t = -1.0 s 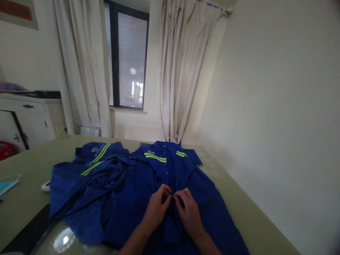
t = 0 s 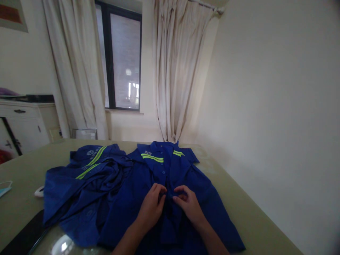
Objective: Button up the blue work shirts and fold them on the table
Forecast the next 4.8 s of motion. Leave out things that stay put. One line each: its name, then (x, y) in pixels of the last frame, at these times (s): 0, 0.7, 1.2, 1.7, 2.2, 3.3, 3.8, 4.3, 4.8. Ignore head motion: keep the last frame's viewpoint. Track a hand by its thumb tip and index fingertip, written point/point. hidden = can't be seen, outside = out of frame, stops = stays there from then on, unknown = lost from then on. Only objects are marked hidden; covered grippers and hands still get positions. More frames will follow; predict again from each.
left hand: (165, 198)/(168, 197) (163, 233)/(166, 232) (152, 248)/(159, 239) (148, 242)/(154, 245) (162, 232)/(162, 237) (169, 172)/(168, 180) (168, 176)/(167, 181) (167, 185)/(168, 185) (169, 191)/(168, 188)
right hand: (174, 196)/(174, 192) (179, 243)/(178, 218) (205, 240)/(190, 230) (183, 213)/(185, 208) (177, 193)/(174, 191) (179, 196)/(175, 195) (176, 195)/(175, 191) (169, 193)/(175, 191) (179, 188)/(182, 192)

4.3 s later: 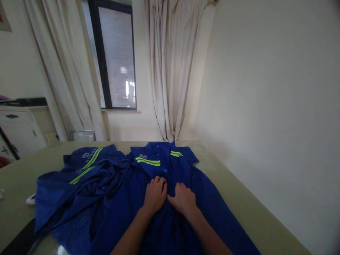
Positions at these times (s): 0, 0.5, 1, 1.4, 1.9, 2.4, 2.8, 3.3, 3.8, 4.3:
right hand: (168, 192)/(174, 189) (178, 186)/(181, 190) (171, 183)/(171, 183) (172, 183)/(173, 183) (172, 186)/(170, 185) (170, 186)/(167, 185) (172, 187)/(169, 187) (172, 184)/(171, 184) (169, 182)/(170, 185) (175, 189)/(171, 183)

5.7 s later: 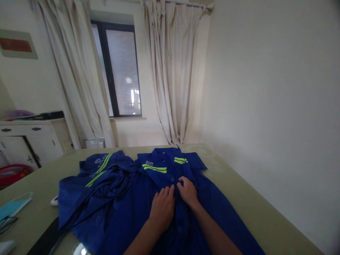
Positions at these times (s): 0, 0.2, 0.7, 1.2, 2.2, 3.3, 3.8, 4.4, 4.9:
blue work shirt with neon stripes: (176, 203) (178, 200) (176, 196) (175, 197) (176, 200) (175, 197) (176, 196) (174, 200) (173, 200)
left hand: (172, 197)/(175, 186) (172, 186)/(172, 182) (171, 181)/(172, 181) (171, 183)/(172, 184) (172, 183)/(175, 184) (173, 182)/(177, 180) (170, 182)/(173, 178) (159, 197)/(159, 197) (164, 182)/(165, 182)
right hand: (179, 183)/(177, 182) (182, 181)/(178, 181) (178, 180)/(176, 181) (177, 180)/(176, 180) (177, 181)/(173, 182) (177, 179)/(177, 181) (180, 184)/(176, 180) (182, 188)/(179, 189) (177, 181)/(176, 183)

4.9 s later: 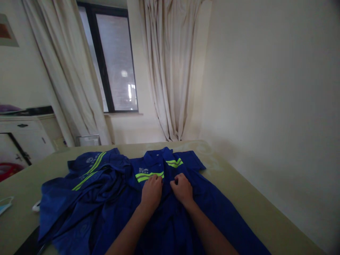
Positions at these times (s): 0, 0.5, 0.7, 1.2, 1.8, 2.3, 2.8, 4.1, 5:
left hand: (160, 183)/(161, 182) (164, 175)/(164, 177) (167, 171)/(169, 172) (168, 169)/(169, 171) (168, 173)/(170, 173) (168, 174)/(171, 174) (169, 177)/(172, 177) (168, 175)/(169, 176) (170, 177)/(172, 175)
right hand: (174, 181)/(174, 183) (173, 178)/(173, 180) (174, 176)/(173, 177) (178, 174)/(176, 171) (174, 175)/(172, 170) (174, 176)/(170, 172) (174, 177)/(171, 175) (173, 177)/(172, 178) (172, 175)/(172, 175)

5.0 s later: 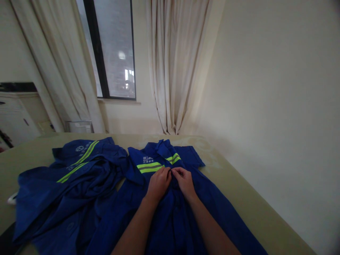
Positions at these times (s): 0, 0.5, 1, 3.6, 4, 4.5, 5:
blue work shirt with neon stripes: (171, 197) (172, 199) (170, 210) (172, 205) (169, 199) (163, 195) (167, 198)
left hand: (169, 172)/(171, 170) (165, 174)/(166, 164) (124, 195)/(122, 184) (135, 174)/(134, 168) (124, 165)/(124, 164) unknown
right hand: (172, 170)/(171, 170) (179, 167)/(177, 160) (217, 198)/(220, 190) (222, 228)/(212, 213) (213, 165)/(220, 167) (220, 163)/(221, 165) (222, 161)/(224, 157)

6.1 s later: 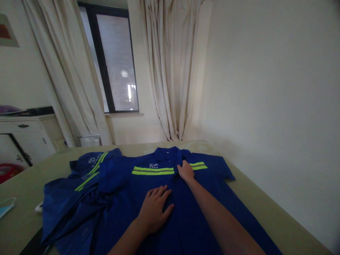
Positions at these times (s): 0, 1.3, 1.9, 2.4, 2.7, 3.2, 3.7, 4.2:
blue work shirt with neon stripes: (175, 201) (179, 216) stops
left hand: (173, 204)/(172, 190) (167, 179)/(168, 176) (169, 179)/(170, 180) (167, 179)/(168, 180) (168, 179)/(170, 179) stops
right hand: (179, 165)/(181, 165) (180, 178)/(176, 180) (180, 178)/(176, 178) (175, 183)/(175, 175) (177, 182)/(176, 178) (178, 179)/(178, 178) (175, 180)/(176, 178) (175, 176)/(175, 174)

